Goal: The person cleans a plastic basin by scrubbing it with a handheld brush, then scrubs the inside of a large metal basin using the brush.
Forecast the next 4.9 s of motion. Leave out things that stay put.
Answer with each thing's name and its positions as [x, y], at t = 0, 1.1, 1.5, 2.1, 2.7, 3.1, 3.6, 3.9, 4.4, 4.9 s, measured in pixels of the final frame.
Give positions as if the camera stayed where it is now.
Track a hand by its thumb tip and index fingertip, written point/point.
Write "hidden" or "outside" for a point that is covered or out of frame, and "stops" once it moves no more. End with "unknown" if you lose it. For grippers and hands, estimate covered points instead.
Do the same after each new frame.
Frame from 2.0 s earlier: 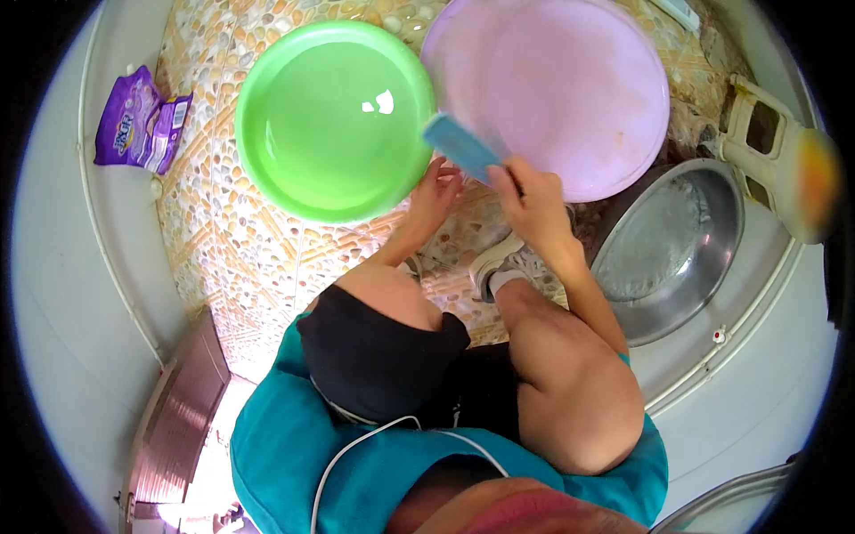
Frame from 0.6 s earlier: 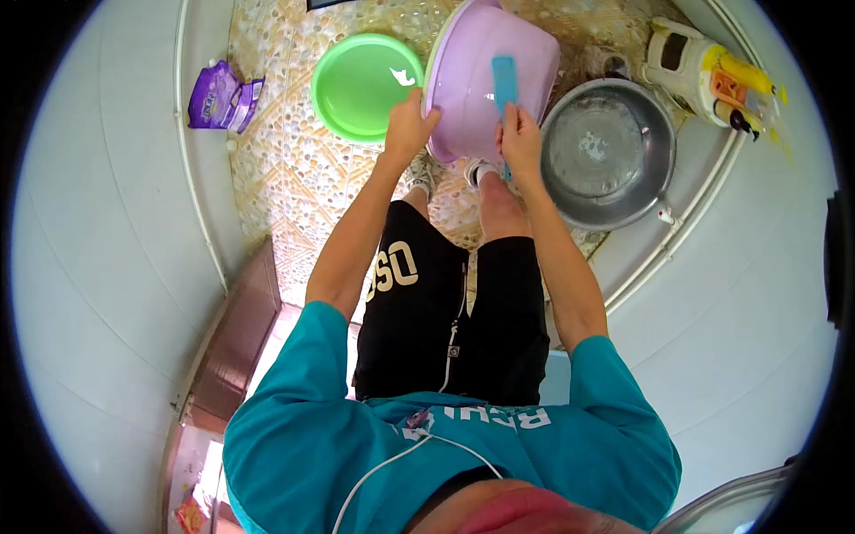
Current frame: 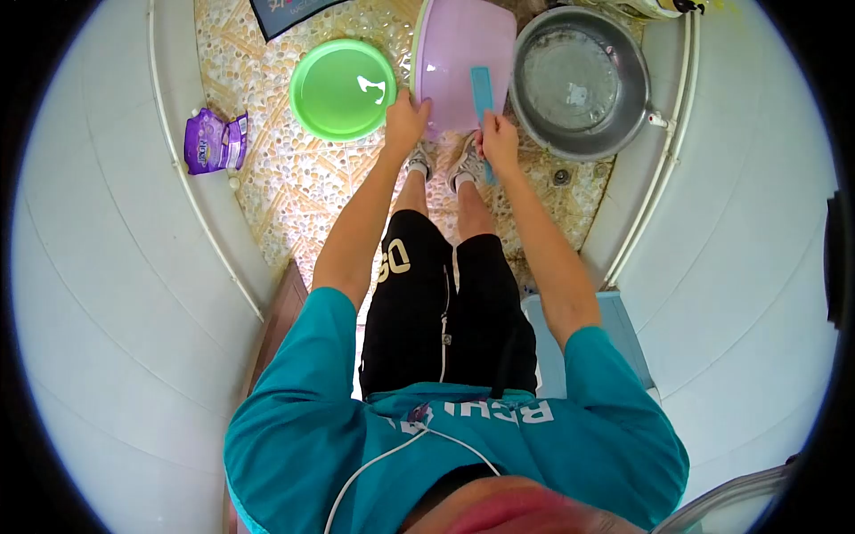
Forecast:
blue scrub brush: [485, 120] [433, 163] [378, 145] [374, 79] [392, 119] [477, 114] [489, 101] [483, 116] [507, 103] [481, 135]
left hand: [429, 104]/[414, 100] [387, 147]/[376, 140] [345, 155]/[344, 150] [322, 104]/[317, 101] [364, 91]/[367, 84] [448, 62]/[425, 65] [443, 59]/[422, 68] [451, 65]/[430, 72] [454, 64]/[430, 72] [434, 68]/[415, 74]
right hand: [486, 113]/[478, 127] [420, 165]/[438, 172] [372, 151]/[383, 147] [374, 86]/[371, 81] [389, 121]/[396, 102] [475, 109]/[471, 116] [484, 97]/[480, 117] [478, 110]/[472, 130] [505, 95]/[499, 116] [477, 122]/[476, 144]

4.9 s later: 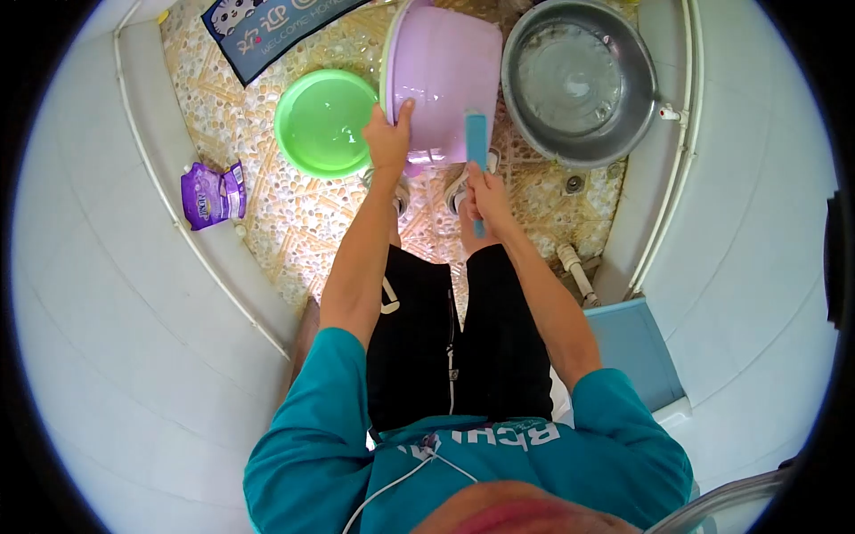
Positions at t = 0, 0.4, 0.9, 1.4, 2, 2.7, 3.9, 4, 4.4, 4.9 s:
pink plastic basin with pale green inside: [441, 81] [439, 87] [453, 88] [452, 89] [441, 91] [450, 93] [429, 94] [423, 97] [426, 110] [416, 118]
blue scrub brush: [477, 171] [484, 150] [452, 157] [455, 160] [446, 169] [435, 121] [482, 127] [471, 140] [455, 174] [461, 152]
left hand: [412, 102]/[394, 110] [410, 106]/[390, 113] [422, 102]/[400, 110] [423, 108]/[403, 114] [414, 111]/[399, 117] [392, 108]/[398, 118] [387, 119]/[378, 127] [382, 127]/[374, 133] [395, 102]/[369, 110] [379, 128]/[358, 134]
right hand: [471, 157]/[473, 182] [473, 145]/[476, 167] [447, 146]/[445, 175] [450, 150]/[444, 169] [443, 153]/[437, 170] [426, 116]/[420, 140] [477, 119]/[476, 149] [470, 124]/[469, 154] [450, 172]/[454, 191] [450, 153]/[447, 171]

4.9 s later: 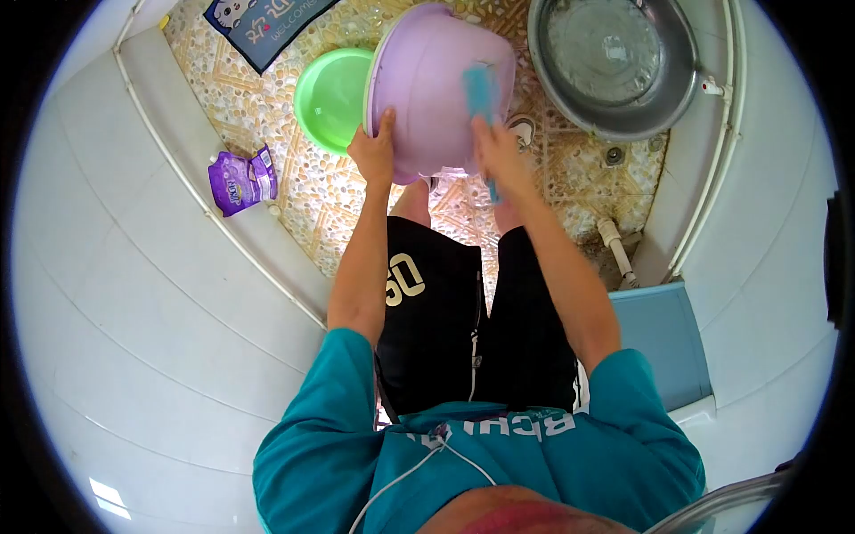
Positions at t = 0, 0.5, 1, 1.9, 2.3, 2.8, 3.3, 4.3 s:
pink plastic basin with pale green inside: [438, 93] [446, 92] [440, 97] [436, 102] [446, 102] [458, 101] [472, 100] [437, 114]
blue scrub brush: [486, 129] [480, 170] [501, 150] [498, 181] [493, 182] [501, 158] [501, 150] [484, 185]
left hand: [395, 110]/[375, 117] [404, 117]/[389, 122] [403, 111]/[396, 118] [386, 126]/[390, 132] [408, 124]/[405, 130] [431, 124]/[423, 128] [443, 123]/[440, 130] [391, 141]/[402, 147]
right hand: [474, 131]/[473, 150] [476, 158]/[473, 185] [492, 140]/[496, 167] [489, 172]/[485, 192] [484, 169]/[484, 181] [495, 146]/[496, 170] [492, 138]/[496, 164] [478, 170]/[479, 191]

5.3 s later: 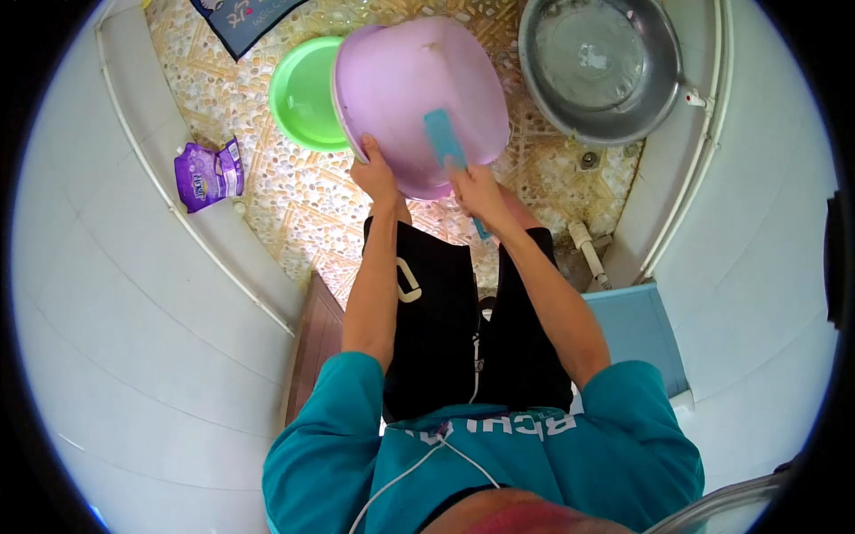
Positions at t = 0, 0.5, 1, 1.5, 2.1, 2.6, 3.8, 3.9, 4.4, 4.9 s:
pink plastic basin with pale green inside: [421, 105] [449, 53] [499, 43] [533, 30] [521, 33] [502, 42] [436, 31] [448, 31] [470, 33] [455, 25]
blue scrub brush: [457, 171] [570, 147] [581, 107] [577, 68] [574, 54] [541, 92] [449, 85] [462, 32] [473, 43] [550, 99]
left hand: [369, 136]/[375, 142] [410, 70]/[407, 76] [472, 29]/[450, 35] [529, 19]/[506, 12] [504, 39]/[488, 40] [465, 70]/[458, 75] [397, 74]/[394, 84] [403, 79]/[400, 89] [426, 83]/[424, 85] [414, 54]/[417, 74]
right hand: [449, 161]/[452, 192] [571, 150]/[558, 158] [579, 99]/[577, 105] [574, 75]/[582, 62] [567, 67]/[577, 47] [539, 112]/[547, 84] [462, 106]/[453, 63] [469, 54]/[458, 10] [479, 75]/[474, 30] [550, 107]/[559, 91]

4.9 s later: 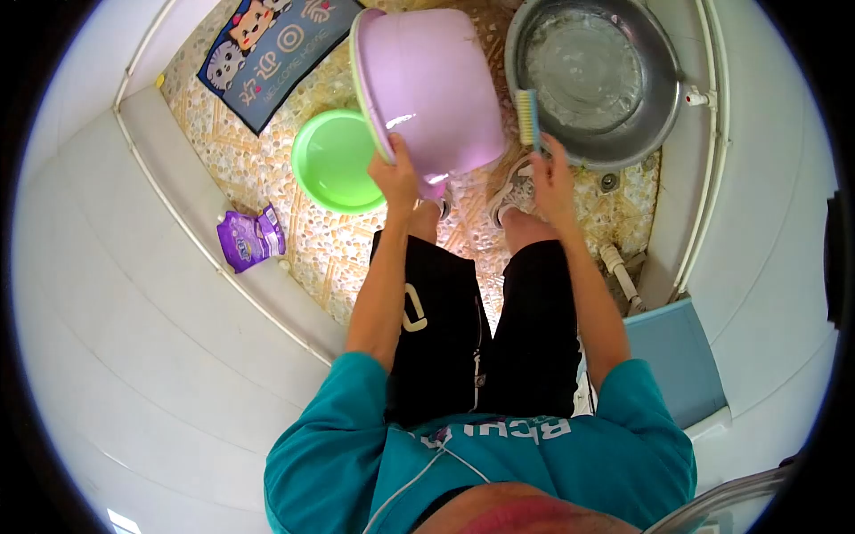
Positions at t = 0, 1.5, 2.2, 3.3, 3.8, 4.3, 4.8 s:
pink plastic basin with pale green inside: [429, 96] [433, 91] [430, 100] [444, 100] [443, 100] [443, 101] [449, 105]
blue scrub brush: [537, 147] [512, 82] [500, 98] [515, 99] [520, 152] [510, 157] [475, 91]
left hand: [397, 135]/[406, 151] [394, 108]/[383, 118] [394, 129]/[386, 133] [416, 140]/[404, 142] [415, 140]/[405, 142] [417, 139]/[409, 142] [423, 156]/[417, 158]
right hand: [538, 156]/[545, 136] [522, 107]/[513, 75] [514, 123]/[502, 79] [521, 132]/[512, 85] [526, 177]/[521, 133] [514, 189]/[503, 143] [487, 120]/[463, 79]

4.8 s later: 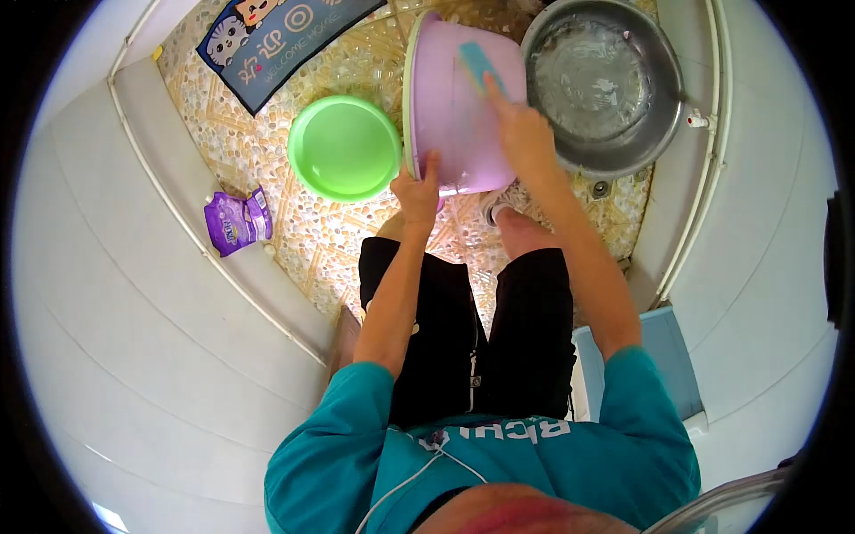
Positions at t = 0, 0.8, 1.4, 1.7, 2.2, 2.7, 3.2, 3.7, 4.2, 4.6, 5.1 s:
pink plastic basin with pale green inside: [464, 104] [475, 147] [480, 147] [466, 141] [482, 147] [455, 152] [459, 165] [459, 167] [452, 163] [437, 134] [420, 129]
blue scrub brush: [494, 93] [499, 148] [490, 229] [477, 190] [489, 230] [481, 218] [494, 165] [504, 168] [503, 184] [520, 213] [493, 191]
left hand: [434, 152]/[426, 153] [437, 156]/[435, 162] [442, 156]/[441, 163] [419, 134]/[427, 149] [436, 159]/[450, 172] [410, 160]/[424, 163] [434, 183]/[428, 181] [427, 188]/[423, 184] [418, 183]/[415, 179] [398, 169]/[405, 172] [365, 170]/[367, 165]
right hand: [502, 124]/[484, 81] [506, 186]/[488, 140] [495, 239]/[480, 207] [487, 213]/[466, 175] [486, 246]/[477, 214] [489, 233]/[476, 196] [500, 189]/[495, 145] [505, 188]/[504, 147] [506, 201]/[507, 166] [518, 217]/[531, 184] [495, 184]/[483, 188]

